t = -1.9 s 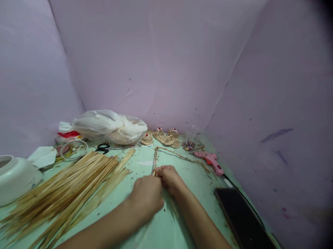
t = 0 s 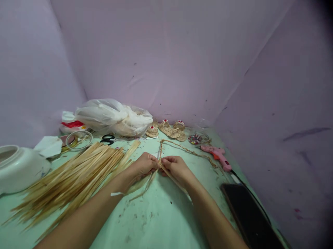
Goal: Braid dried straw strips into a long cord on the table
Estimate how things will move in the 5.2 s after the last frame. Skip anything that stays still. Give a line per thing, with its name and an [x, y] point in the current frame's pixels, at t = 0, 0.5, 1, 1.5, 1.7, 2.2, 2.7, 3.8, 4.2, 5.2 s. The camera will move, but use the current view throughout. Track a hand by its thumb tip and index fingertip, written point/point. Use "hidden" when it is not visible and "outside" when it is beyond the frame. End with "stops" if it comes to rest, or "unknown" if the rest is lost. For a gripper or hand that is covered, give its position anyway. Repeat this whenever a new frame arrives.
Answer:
left hand: [159, 167]/[156, 168] [154, 167]/[151, 171] [157, 170]/[155, 173] [159, 168]/[156, 171] [155, 169]/[154, 171] [158, 167]/[156, 170] [156, 165]/[155, 166] [161, 164]/[156, 168] [158, 166]/[156, 169] [164, 174]/[165, 173]
right hand: [163, 161]/[160, 164] [156, 165]/[160, 170] [157, 168]/[158, 169] [159, 168]/[161, 173] [164, 168]/[163, 173] [159, 167]/[160, 172] [161, 166]/[159, 167] [160, 168]/[161, 173] [162, 164]/[164, 173] [163, 169]/[161, 169]

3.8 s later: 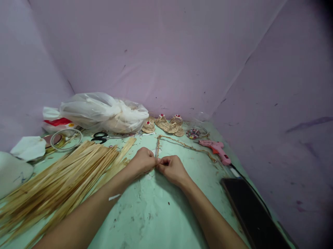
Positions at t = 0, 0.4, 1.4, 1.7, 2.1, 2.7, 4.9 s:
left hand: [159, 162]/[154, 166] [156, 164]/[153, 167] [162, 173]/[163, 171] [162, 163]/[161, 168] [155, 167]/[154, 169] [157, 169]/[156, 170] unknown
right hand: [157, 165]/[159, 171] [159, 162]/[162, 171] [161, 167]/[159, 167] [158, 166]/[159, 169] [163, 169]/[158, 169] [153, 182]/[150, 177] [158, 171]/[156, 169]

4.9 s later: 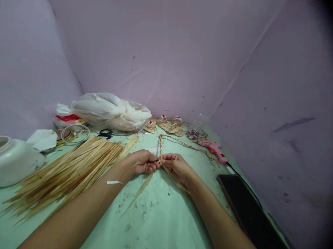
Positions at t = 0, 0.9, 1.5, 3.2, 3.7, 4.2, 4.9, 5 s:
right hand: [160, 163]/[158, 161] [161, 162]/[159, 165] [157, 180]/[154, 177] [161, 166]/[158, 166] [159, 165]/[159, 166] [165, 167]/[163, 170] [167, 161]/[167, 165] [169, 156]/[166, 158]

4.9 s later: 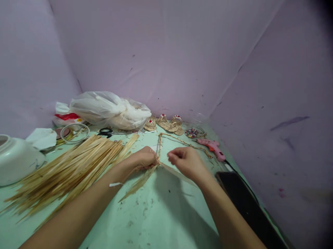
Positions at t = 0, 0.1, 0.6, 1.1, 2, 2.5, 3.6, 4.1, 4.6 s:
left hand: [156, 165]/[154, 165] [156, 164]/[154, 164] [154, 166]/[153, 168] [163, 174]/[163, 172] [155, 167]/[155, 169] unknown
right hand: [167, 159]/[167, 163] [169, 155]/[166, 156] [161, 166]/[161, 168] [160, 166]/[160, 167] [162, 167]/[160, 168] [157, 179]/[156, 178] [159, 168]/[159, 170] [157, 166]/[158, 166] [154, 165]/[157, 167]

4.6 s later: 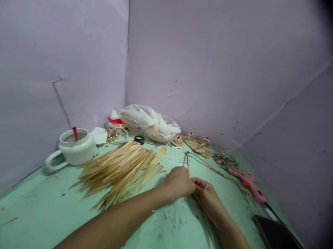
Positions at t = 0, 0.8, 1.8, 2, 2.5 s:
left hand: [189, 184]/[188, 184] [188, 177]/[189, 183] [192, 181]/[191, 189] [192, 181]/[191, 188] [188, 181]/[187, 187]

